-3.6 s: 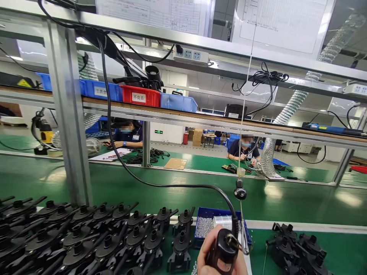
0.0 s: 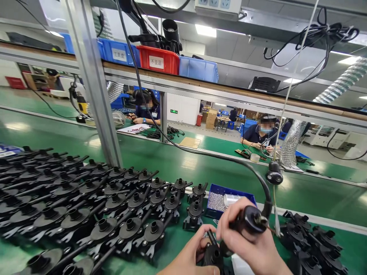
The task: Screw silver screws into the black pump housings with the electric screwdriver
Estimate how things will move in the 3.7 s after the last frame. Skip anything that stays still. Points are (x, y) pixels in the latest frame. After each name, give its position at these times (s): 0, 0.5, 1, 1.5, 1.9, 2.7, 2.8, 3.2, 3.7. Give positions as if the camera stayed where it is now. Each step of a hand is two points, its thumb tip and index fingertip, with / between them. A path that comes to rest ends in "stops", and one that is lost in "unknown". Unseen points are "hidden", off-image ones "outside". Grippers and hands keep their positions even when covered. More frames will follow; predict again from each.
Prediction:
left hand: outside/(217, 235) outside/(219, 227) outside/(222, 227) outside/(220, 224) outside/(220, 223) outside/(221, 224) outside/(220, 224) outside/(220, 223) outside/(223, 226)
right hand: (225, 230)/(228, 227) (222, 219)/(225, 217) stops

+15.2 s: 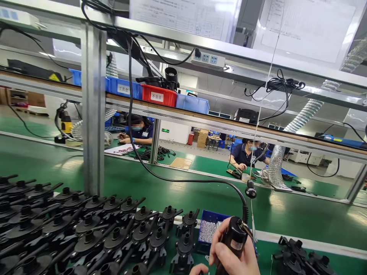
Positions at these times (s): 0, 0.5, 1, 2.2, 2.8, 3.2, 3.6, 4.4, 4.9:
black electric screwdriver: (232, 246) (233, 248) (234, 248) (233, 257) (232, 257) (236, 252) (228, 253) (233, 258) (230, 267)
right hand: (219, 240)/(219, 234) (219, 242)/(216, 237) (221, 236)/(224, 238) (221, 250)/(224, 247) (216, 246)/(222, 247) (227, 233)/(231, 233) (212, 252)/(218, 250) (219, 243)/(223, 247) (218, 258)/(221, 255)

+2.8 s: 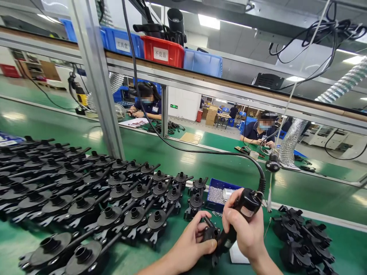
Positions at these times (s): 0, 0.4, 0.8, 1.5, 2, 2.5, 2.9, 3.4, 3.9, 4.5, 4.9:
black electric screwdriver: (240, 218) (245, 214) (237, 214) (242, 218) (239, 225) (253, 218) (263, 213) (243, 207) (249, 213) (239, 220) (239, 220)
black pump housing: (210, 239) (220, 257) (219, 257) (218, 254) (214, 252) (213, 254) (215, 245) (215, 247) (215, 246) (213, 242) (214, 245)
left hand: (220, 246)/(212, 222) outside/(219, 241) outside/(224, 233) outside/(223, 234) (226, 271)/(220, 219) (232, 273)/(227, 221) (221, 264)/(215, 217) (222, 265)/(215, 220) (222, 264)/(216, 219) (222, 260)/(216, 218) (225, 267)/(218, 223)
right hand: (225, 207)/(231, 209) (238, 198)/(241, 199) (222, 211)/(227, 211) (229, 206)/(233, 209) (229, 216)/(231, 215) unknown

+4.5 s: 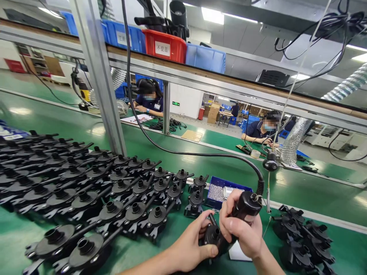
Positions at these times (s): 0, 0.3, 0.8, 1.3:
black pump housing: (212, 239) (213, 242) (220, 254) (218, 252)
left hand: (221, 258)/(216, 216) (224, 264)/(217, 221) outside/(220, 232) (225, 267)/(223, 232)
right hand: (228, 221)/(231, 216) (228, 210)/(232, 210) (230, 200)/(234, 200) (228, 200)/(233, 203)

